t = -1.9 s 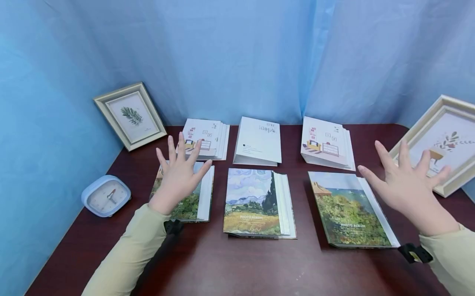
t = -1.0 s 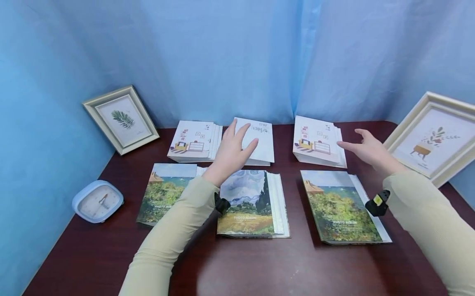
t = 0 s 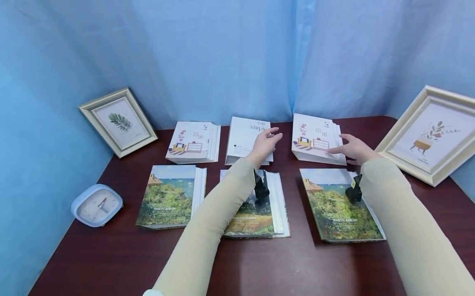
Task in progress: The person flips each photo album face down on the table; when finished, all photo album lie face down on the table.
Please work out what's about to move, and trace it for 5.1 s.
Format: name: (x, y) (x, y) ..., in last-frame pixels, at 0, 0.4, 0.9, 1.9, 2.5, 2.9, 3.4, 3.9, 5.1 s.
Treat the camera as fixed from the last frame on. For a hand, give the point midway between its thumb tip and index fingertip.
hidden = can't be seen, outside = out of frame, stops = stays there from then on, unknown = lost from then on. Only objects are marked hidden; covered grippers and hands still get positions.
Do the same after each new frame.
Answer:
white and pink illustrated photo album: (317, 139) (317, 139) (317, 139) (310, 139) (300, 135) (296, 133) (295, 130) (298, 127) (303, 128)
left hand: (283, 131) (289, 131) (301, 137) (296, 140) (289, 134) (288, 130) (291, 125) (299, 123) (301, 129)
right hand: (336, 143) (333, 145) (332, 146) (324, 148) (314, 145) (309, 144) (305, 141) (310, 123) (313, 121)

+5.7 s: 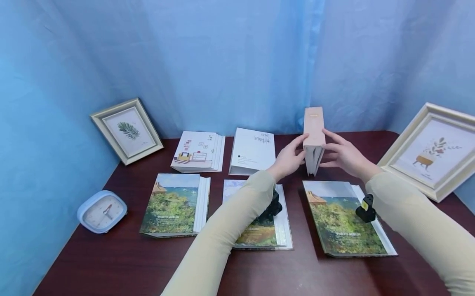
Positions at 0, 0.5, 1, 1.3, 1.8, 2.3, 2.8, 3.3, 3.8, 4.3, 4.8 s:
left hand: (310, 141) (304, 144) (306, 151) (309, 157) (312, 167) (314, 169) (314, 168) (310, 162) (296, 152) (273, 142) (257, 141)
right hand: (324, 135) (322, 136) (322, 142) (327, 147) (337, 150) (342, 157) (343, 158) (341, 154) (325, 149) (305, 149) (293, 148)

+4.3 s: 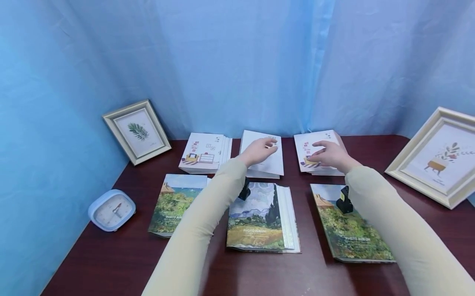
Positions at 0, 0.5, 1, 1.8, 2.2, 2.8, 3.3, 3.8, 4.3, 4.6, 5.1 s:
left hand: (280, 144) (264, 143) (258, 153) (254, 157) (254, 157) (254, 156) (251, 152) (252, 152) (254, 150) (255, 148) (258, 141)
right hand: (313, 152) (300, 151) (289, 156) (282, 162) (284, 163) (285, 161) (286, 158) (287, 162) (278, 164) (273, 164) (271, 150)

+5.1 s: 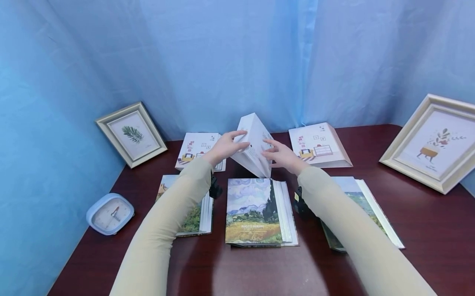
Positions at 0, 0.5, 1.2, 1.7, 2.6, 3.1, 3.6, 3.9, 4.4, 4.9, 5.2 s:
white photo album with black lettering: (254, 146) (257, 143) (263, 141) (269, 141) (272, 142) (272, 145) (268, 147) (266, 148) (262, 147) stops
left hand: (252, 137) (256, 134) (262, 137) (270, 141) (272, 143) (276, 148) (271, 157) (263, 162) (258, 162) stops
right hand: (266, 146) (268, 136) (275, 133) (281, 132) (282, 135) (280, 139) (285, 146) (285, 149) stops

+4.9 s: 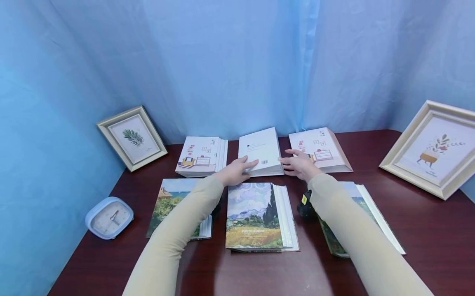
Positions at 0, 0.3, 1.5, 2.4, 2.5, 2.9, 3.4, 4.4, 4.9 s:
left hand: (259, 168) (259, 168) (250, 161) (209, 148) (205, 150) (198, 158) (198, 160) (199, 156) (201, 153)
right hand: (286, 154) (286, 154) (280, 146) (257, 151) (252, 153) (239, 157) (229, 162) (225, 166) (225, 167)

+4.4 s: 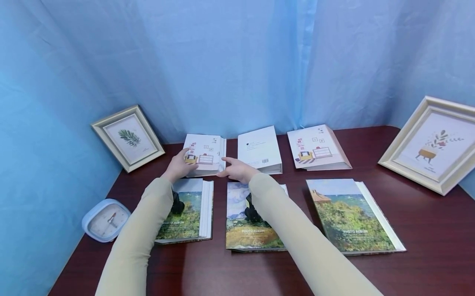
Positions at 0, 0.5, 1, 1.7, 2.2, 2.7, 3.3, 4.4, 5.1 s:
white and pink illustrated photo album: (203, 154) (206, 152) (206, 148) (210, 144) (214, 143) (219, 140) (224, 140) (227, 141) (217, 146)
left hand: (197, 156) (199, 152) (192, 148) (201, 142) (209, 141) (217, 139) (223, 142) (226, 145) (219, 153)
right hand: (223, 165) (224, 166) (223, 168) (221, 164) (227, 159) (228, 152) (233, 137) (238, 137) (231, 150)

